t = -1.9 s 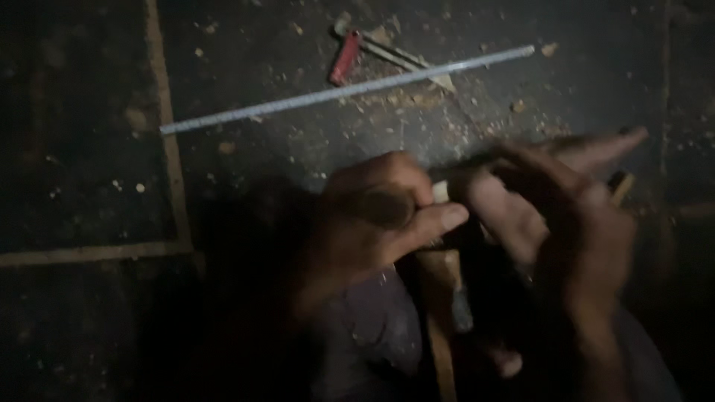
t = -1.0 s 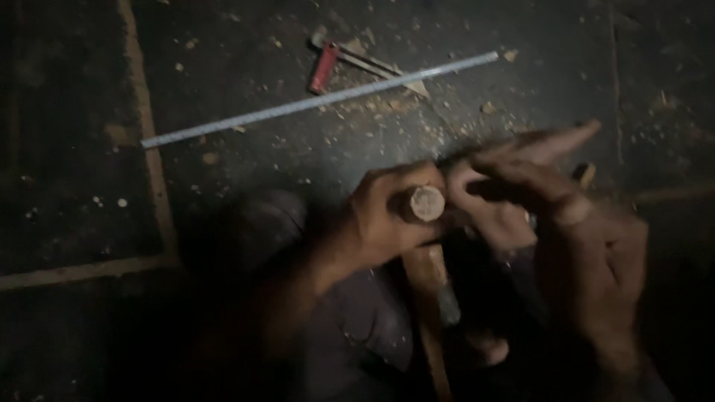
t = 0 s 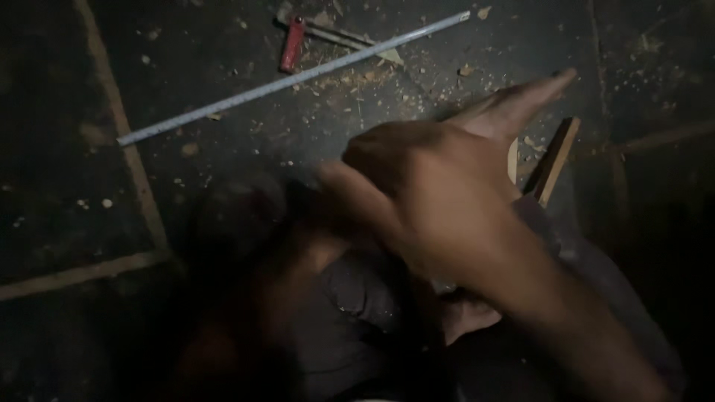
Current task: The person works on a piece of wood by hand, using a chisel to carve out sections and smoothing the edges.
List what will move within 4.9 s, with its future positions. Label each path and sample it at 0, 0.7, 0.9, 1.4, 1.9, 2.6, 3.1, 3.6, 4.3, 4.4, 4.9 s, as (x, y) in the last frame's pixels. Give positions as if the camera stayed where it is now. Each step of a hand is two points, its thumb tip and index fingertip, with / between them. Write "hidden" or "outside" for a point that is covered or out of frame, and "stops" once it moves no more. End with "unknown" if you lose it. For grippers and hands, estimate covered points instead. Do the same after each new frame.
tapered pale wood piece with mortise holes: hidden hidden hidden hidden hidden (388, 141) (409, 58) (397, 137) (514, 111) (516, 138) (522, 256)
wide chisel with wooden handle and blue collar: hidden hidden hidden hidden hidden (520, 309) (581, 331) (561, 261) (552, 259) stops
left hand: (410, 214)/(405, 199) (407, 200)/(402, 190) (407, 207)/(405, 197) (410, 202)/(407, 194) (415, 197)/(413, 190) (375, 163)/(362, 149) (378, 78)/(406, 39) (384, 157)/(390, 121) (655, 167)/(644, 157) (630, 175)/(636, 171) (427, 187)/(492, 190)
right hand: (336, 135)/(385, 166) (335, 148)/(352, 147) (337, 152)/(348, 161) (330, 173)/(352, 164) (330, 153)/(348, 151) (506, 307)/(493, 291) (552, 334)/(546, 303) (530, 273)/(530, 253) outside outside (519, 341)/(572, 283)

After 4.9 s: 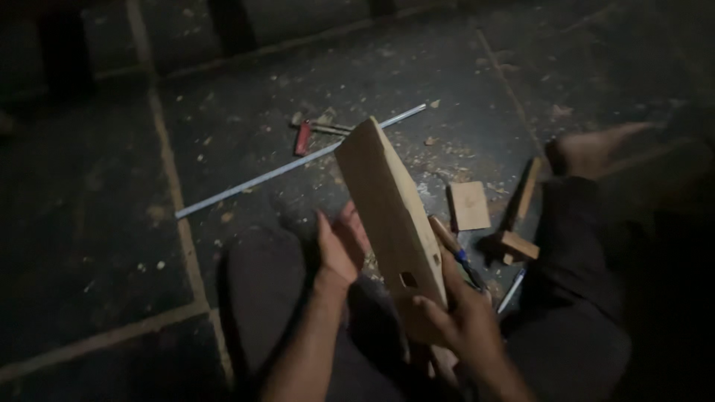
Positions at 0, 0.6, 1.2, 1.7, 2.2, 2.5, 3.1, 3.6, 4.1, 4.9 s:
tapered pale wood piece with mortise holes: (397, 234) (299, 274) (286, 289) (285, 287) (253, 279) (254, 274) (312, 324) (334, 332) (331, 331) (333, 325)
narrow chisel with wooden handle and green label: (407, 235) (407, 235) (407, 235) (407, 235) (407, 235) (416, 242) (433, 256) (440, 326) (425, 326) (383, 341)
left hand: (327, 210)/(377, 200) (251, 263)/(241, 237) (192, 309)/(183, 278) (219, 306)/(270, 277) (254, 288)/(265, 273) (215, 289)/(267, 274) (282, 299)/(315, 302) (304, 311)/(339, 320) (301, 312)/(338, 321) (306, 312)/(342, 314)
right hand: (415, 298)/(439, 243) (380, 281)/(358, 276) (400, 281)/(363, 264) (403, 288)/(370, 267) (395, 319)/(349, 295) (364, 329)/(354, 324) (425, 260)/(429, 258) (413, 357)/(433, 310) (394, 356)/(413, 312) (366, 361)/(363, 326)

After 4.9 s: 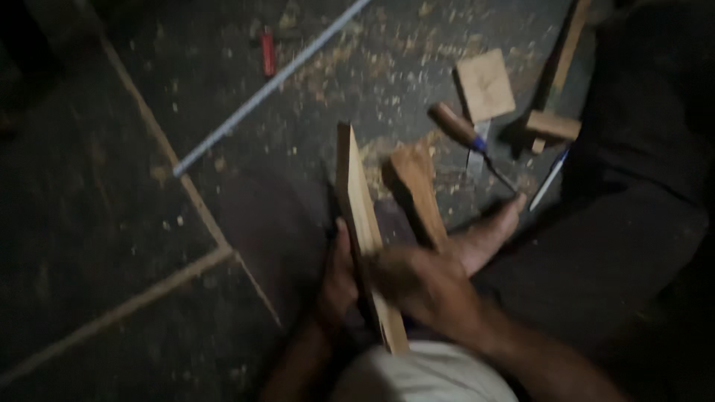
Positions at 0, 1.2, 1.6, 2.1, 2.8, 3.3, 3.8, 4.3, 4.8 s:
tapered pale wood piece with mortise holes: (366, 237) (371, 242) (366, 244) (331, 238) (340, 244) (337, 244) (336, 242) (345, 243) (343, 249)
narrow chisel with wooden handle and green label: (397, 279) (425, 287) (541, 289) (501, 273) (433, 325) (424, 342) (403, 343) (397, 351) (426, 341)
left hand: (336, 226)/(376, 226) (344, 233)/(376, 230) (328, 227)/(363, 230) (270, 195)/(317, 187) (284, 178)/(327, 189) (283, 180)/(322, 188) (285, 182)/(323, 191) (301, 188)/(336, 198) (294, 186)/(325, 179)
right hand: (385, 289)/(382, 254) (400, 302)/(401, 266) (533, 309)/(563, 252) (484, 279)/(489, 247) (460, 370)/(467, 350) (438, 382)/(446, 364) (416, 351)/(410, 338) (393, 345)/(377, 326) (437, 338)/(426, 322)

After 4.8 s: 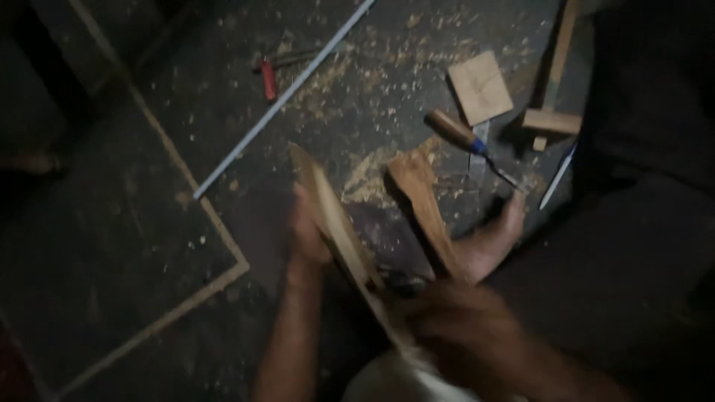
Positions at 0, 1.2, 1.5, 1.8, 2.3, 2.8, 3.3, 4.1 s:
tapered pale wood piece with mortise holes: (349, 248) (345, 225) (374, 243) (340, 249) (295, 151) (283, 193) (285, 230) (302, 228)
narrow chisel with wooden handle and green label: (430, 341) (436, 125) stops
left hand: (295, 188)/(326, 178) (335, 233)/(338, 216) (323, 246)/(342, 214) (273, 250)/(267, 219) (226, 168)/(215, 163) (223, 242)/(208, 224) (216, 289)/(199, 279) (229, 297)/(222, 286)
right hand: (440, 338)/(428, 322) (437, 264)/(425, 222) (465, 283)/(453, 242) (451, 250)/(440, 212) (381, 115)/(378, 95) (374, 145)/(365, 120) (360, 189)/(350, 160) (376, 186)/(365, 151)

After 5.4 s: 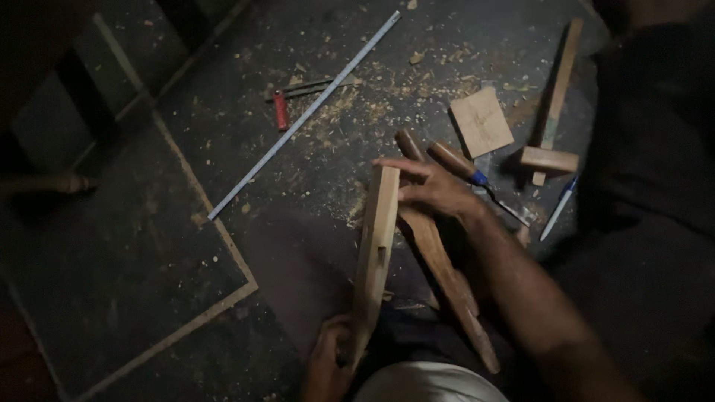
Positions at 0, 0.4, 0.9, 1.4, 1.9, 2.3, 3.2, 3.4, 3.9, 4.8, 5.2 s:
tapered pale wood piece with mortise holes: (374, 264) (373, 265) (373, 264) (374, 264) (380, 267) (379, 270) (376, 268) (363, 266) (329, 250) (319, 257) (312, 255)
left hand: (356, 346)/(345, 327) (361, 355)/(347, 333) (362, 353)/(347, 333) (360, 353)/(350, 333) (356, 358)/(347, 337) (356, 358)/(348, 338) (358, 359)/(350, 346) (338, 354)/(333, 335) (257, 309)/(265, 291) (220, 310)/(263, 297) (213, 303)/(262, 291)
right hand: (396, 199)/(379, 161) (394, 199)/(379, 164) (392, 199)/(377, 165) (394, 200)/(379, 168) (397, 203)/(384, 172) (397, 205)/(382, 174) (394, 196)/(382, 171) (392, 195)/(383, 169) (385, 187)/(381, 186) (366, 203)/(372, 203) (364, 212)/(375, 197)

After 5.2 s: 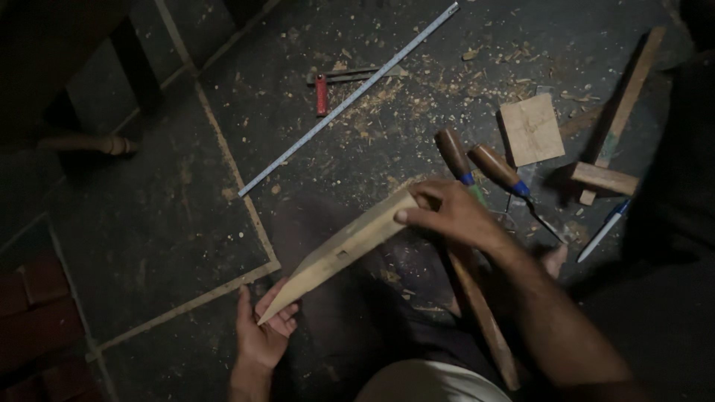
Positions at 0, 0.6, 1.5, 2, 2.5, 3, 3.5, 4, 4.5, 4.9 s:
tapered pale wood piece with mortise holes: (341, 251) (322, 254) (306, 278) (325, 271) (360, 288) (367, 288) (362, 289) (366, 289) (365, 286) (370, 285)
left hand: (241, 287)/(288, 279) (237, 300)/(284, 286) (223, 330)/(266, 313) (255, 332)/(283, 316) (330, 356)/(338, 344) (343, 357)/(350, 346) (334, 359)/(341, 341) (331, 359)/(340, 343) (334, 353)/(351, 345) (334, 353)/(345, 346)
right hand: (401, 216)/(413, 200) (386, 219)/(379, 188) (366, 237)/(357, 209) (380, 228)/(367, 193) (410, 208)/(386, 186) (415, 213)/(391, 187) (407, 220)/(392, 191) (408, 223)/(400, 197) (410, 207)/(400, 195) (418, 200)/(400, 191)

